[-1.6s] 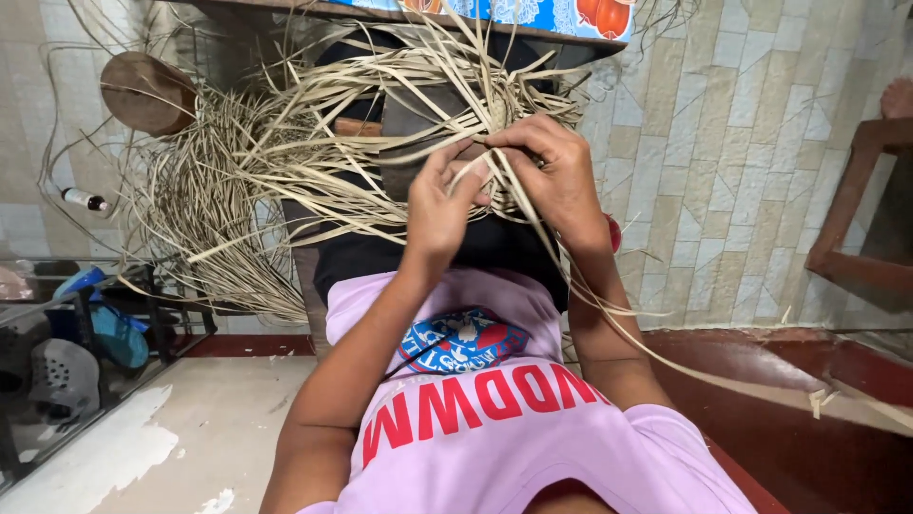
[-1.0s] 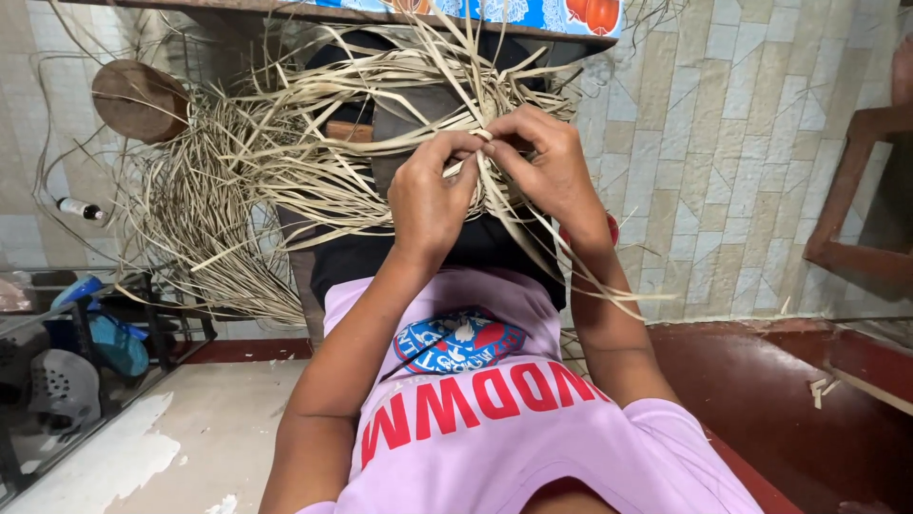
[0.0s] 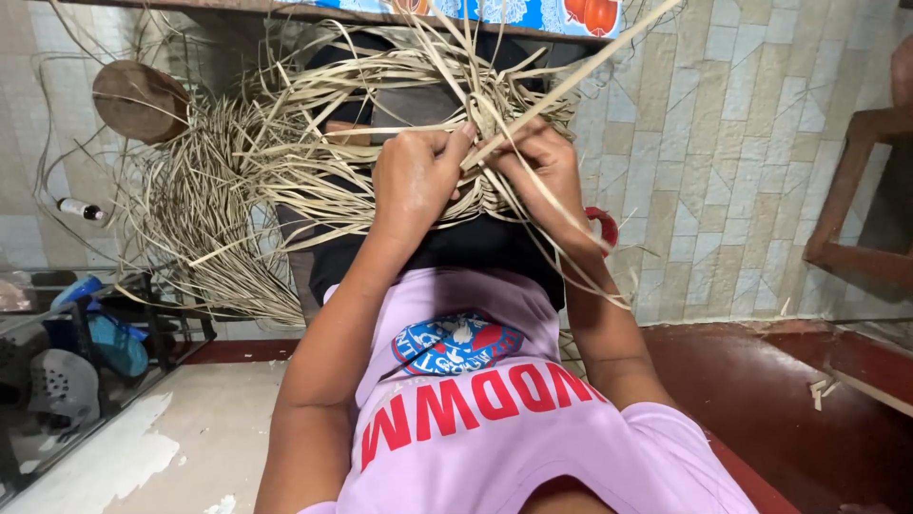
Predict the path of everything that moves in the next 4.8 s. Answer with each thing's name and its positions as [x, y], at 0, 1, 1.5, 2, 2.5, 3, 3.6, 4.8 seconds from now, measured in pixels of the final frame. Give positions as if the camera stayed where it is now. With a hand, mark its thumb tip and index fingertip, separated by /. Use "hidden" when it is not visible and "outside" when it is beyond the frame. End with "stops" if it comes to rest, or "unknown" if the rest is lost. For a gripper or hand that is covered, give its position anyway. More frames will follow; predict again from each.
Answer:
left hand: [470, 130]/[463, 172] [436, 181]/[440, 169] [467, 152]/[476, 144] [476, 143]/[475, 147] [480, 150]/[475, 145] [484, 147]/[472, 151] [489, 152]/[468, 144] [473, 147]/[456, 138]
right hand: [486, 155]/[487, 150] [478, 162]/[468, 155] [482, 135]/[487, 134] [494, 173]/[485, 169] [474, 115]/[485, 121] [495, 193]/[505, 179] [575, 187]/[579, 178] [478, 141]/[487, 136]

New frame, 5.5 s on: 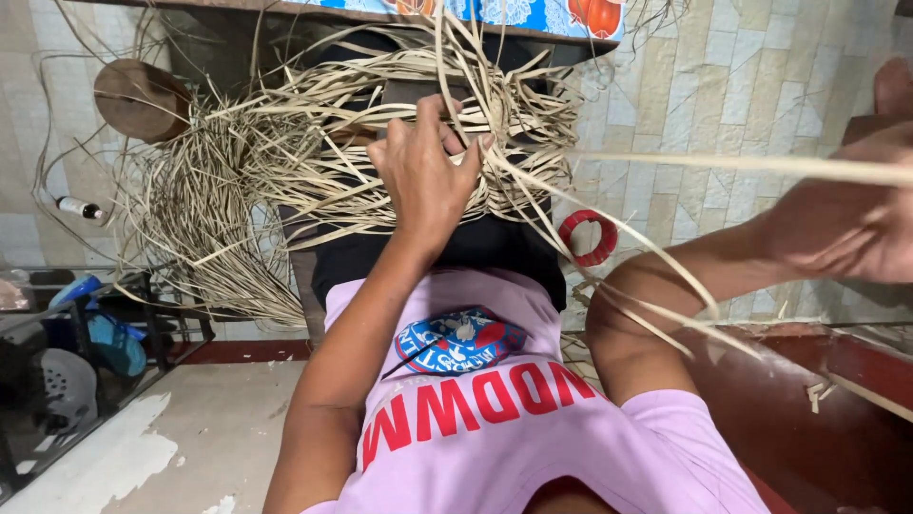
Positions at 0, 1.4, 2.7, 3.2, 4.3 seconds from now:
woven straw piece with long loose strands: [485, 131] [469, 130] [449, 134] [438, 137] [476, 125]
left hand: [491, 133]/[452, 111] outside [448, 152]/[437, 174] [296, 238]/[294, 235] [464, 138]/[459, 147]
right hand: [908, 110]/outside [471, 154]/[467, 111] [459, 131]/[477, 128] [431, 71]/[450, 73] [476, 123]/[479, 128]

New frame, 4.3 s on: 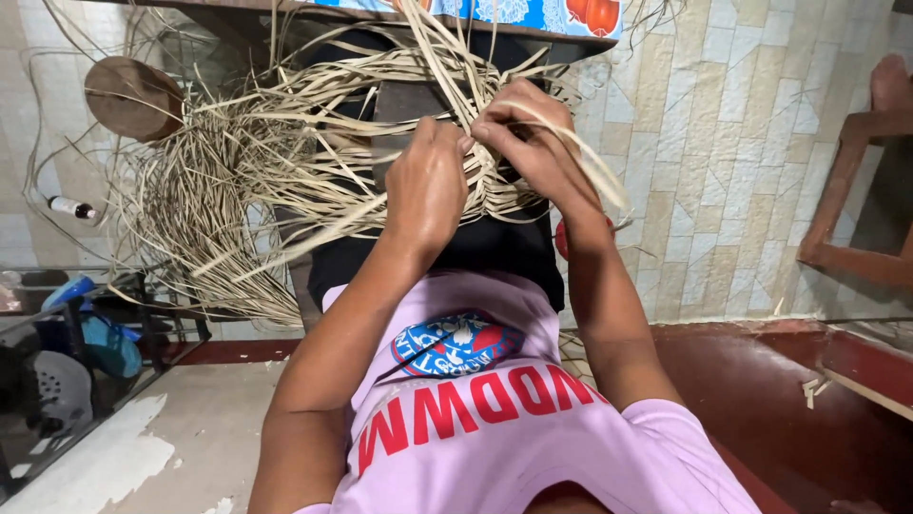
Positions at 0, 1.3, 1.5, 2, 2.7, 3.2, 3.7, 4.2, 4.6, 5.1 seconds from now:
woven straw piece with long loose strands: [474, 128] [478, 127] [481, 130] [483, 129] [484, 129] [490, 130] [494, 135] [475, 142] [478, 140] [486, 138]
left hand: [462, 142]/[457, 150] [473, 144]/[472, 143] [468, 143]/[472, 141] [477, 138]/[475, 135] [476, 133]/[473, 136] [475, 143]/[467, 147] [478, 137]/[477, 120] [349, 33]/[344, 53] [320, 133]/[323, 132] [357, 159]/[365, 145]
right hand: [474, 128]/[477, 132] [469, 116]/[479, 114] [477, 142]/[490, 139] [487, 123]/[481, 121] [491, 149]/[491, 117] [564, 218]/[582, 201] [841, 370]/[899, 397] [484, 188]/[492, 177] [504, 156]/[508, 154] [506, 152]/[510, 145]

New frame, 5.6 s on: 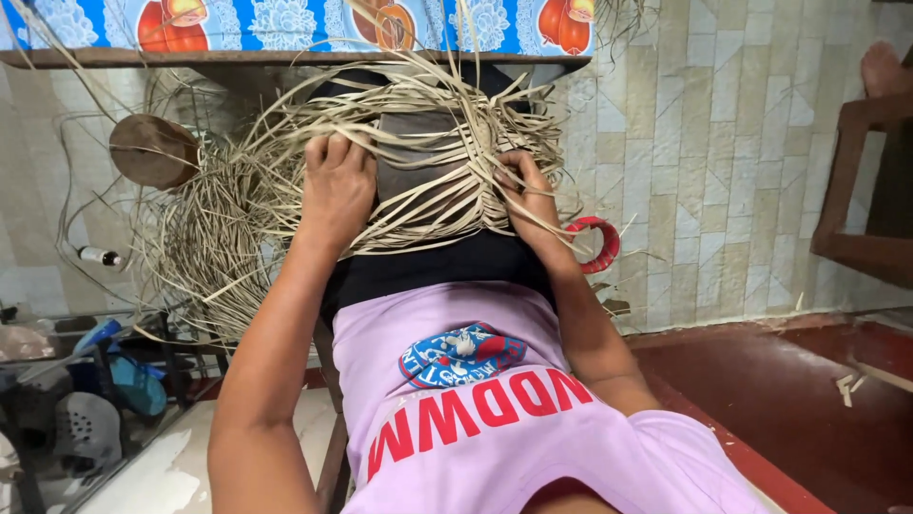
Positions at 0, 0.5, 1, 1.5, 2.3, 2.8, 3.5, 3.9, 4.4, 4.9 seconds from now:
woven straw piece with long loose strands: [474, 154] [473, 159] [471, 169] [482, 169] [496, 165] [492, 154] [497, 155] [492, 163] [501, 170] [520, 172]
dark wooden cylinder mold with handle: [418, 163] [421, 161] [430, 163] [438, 165] [435, 164] [417, 180] [407, 200] [430, 183] [445, 176] [386, 148]
left hand: [370, 165]/[372, 165] [361, 169]/[364, 163] [372, 172]/[366, 147] [379, 191]/[377, 170] [373, 184]/[372, 178] [383, 189]/[378, 184] [387, 186]/[395, 174] [384, 192]/[384, 199] [376, 177]/[378, 176] [321, 155]/[319, 159]
right hand: [496, 173]/[498, 157] [497, 171]/[501, 156] [492, 180]/[495, 172] [501, 188]/[504, 170] [504, 186]/[515, 183] [505, 187]/[517, 178] [503, 185]/[517, 176] [501, 181]/[509, 174] [505, 179]/[514, 181] [525, 167]/[533, 168]

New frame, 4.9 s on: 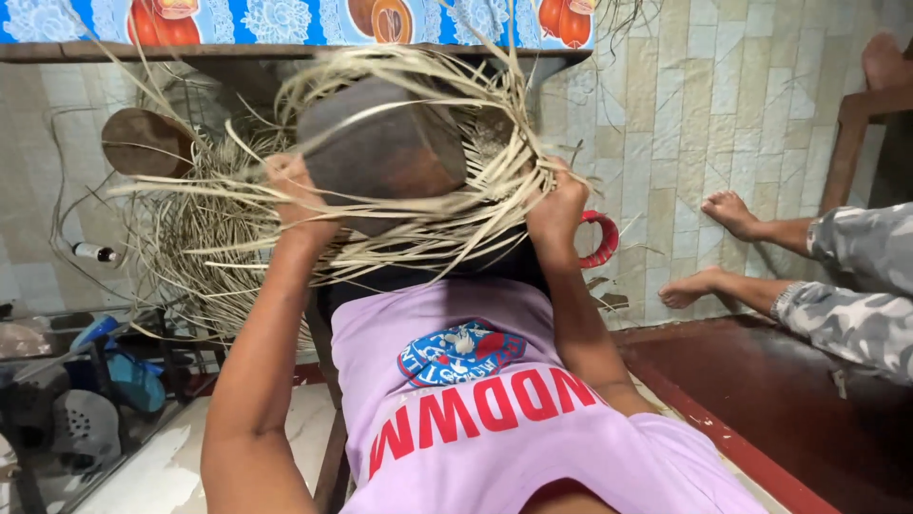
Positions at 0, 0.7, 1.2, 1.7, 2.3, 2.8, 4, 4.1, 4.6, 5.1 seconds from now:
woven straw piece with long loose strands: [516, 168] [495, 166] [444, 152] [428, 155] [449, 161] [441, 148] [450, 154] [456, 162] [451, 170] [455, 178]
dark wooden cylinder mold with handle: [379, 148] outside [25, 405] outside outside outside outside outside hidden hidden
left hand: [314, 151]/[312, 156] outside [34, 364]/[55, 380] [25, 265]/[36, 293] outside outside outside outside [393, 169]/[401, 168] [455, 193]/[451, 180]
right hand: [522, 163]/[530, 164] [518, 166]/[522, 142] [470, 175]/[484, 131] [451, 190]/[462, 134] [469, 210]/[480, 140] [463, 192]/[475, 133] [470, 224]/[497, 139] [478, 222]/[497, 142] [474, 242]/[492, 176] [496, 341]/[487, 309]

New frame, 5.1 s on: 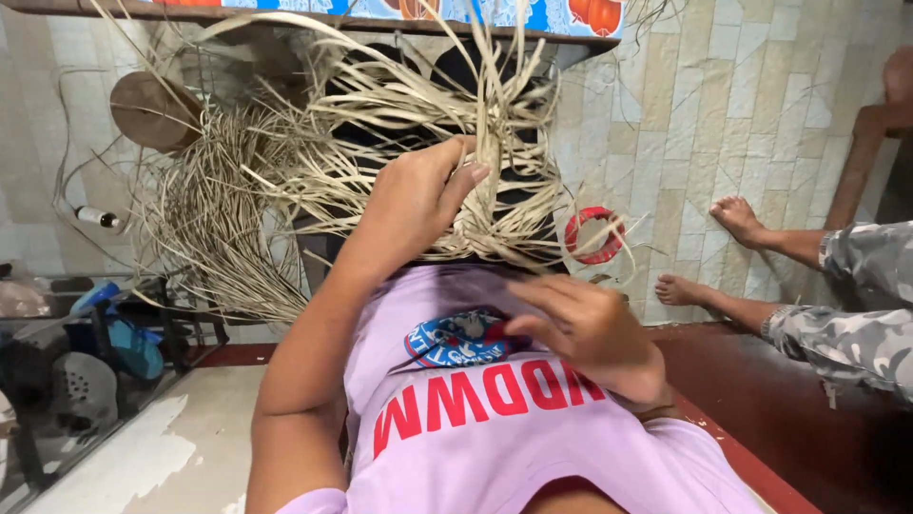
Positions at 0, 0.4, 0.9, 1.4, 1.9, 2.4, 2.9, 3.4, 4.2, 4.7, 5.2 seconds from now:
woven straw piece with long loose strands: [482, 154] [453, 172] [437, 175] [443, 178] [443, 178] [450, 176] [449, 177] [449, 178] [444, 165] [456, 181] [433, 186]
left hand: [482, 170]/[478, 157] [416, 248]/[429, 186] [261, 220]/[300, 183] [419, 212]/[421, 209] [425, 209]/[422, 210] [422, 208]/[416, 182] [415, 199]/[416, 195] [414, 190]/[430, 201] [445, 198]/[438, 196] [454, 194]/[443, 186] [406, 225]/[411, 220]
right hand: [513, 325]/[505, 292] [440, 230]/[471, 195] [445, 223]/[468, 201] [437, 234]/[468, 210] [439, 234]/[468, 211] [444, 234]/[472, 211] [446, 234]/[469, 214] [447, 231]/[470, 213] [453, 194]/[436, 192] [352, 355]/[372, 356] [458, 171]/[446, 164]

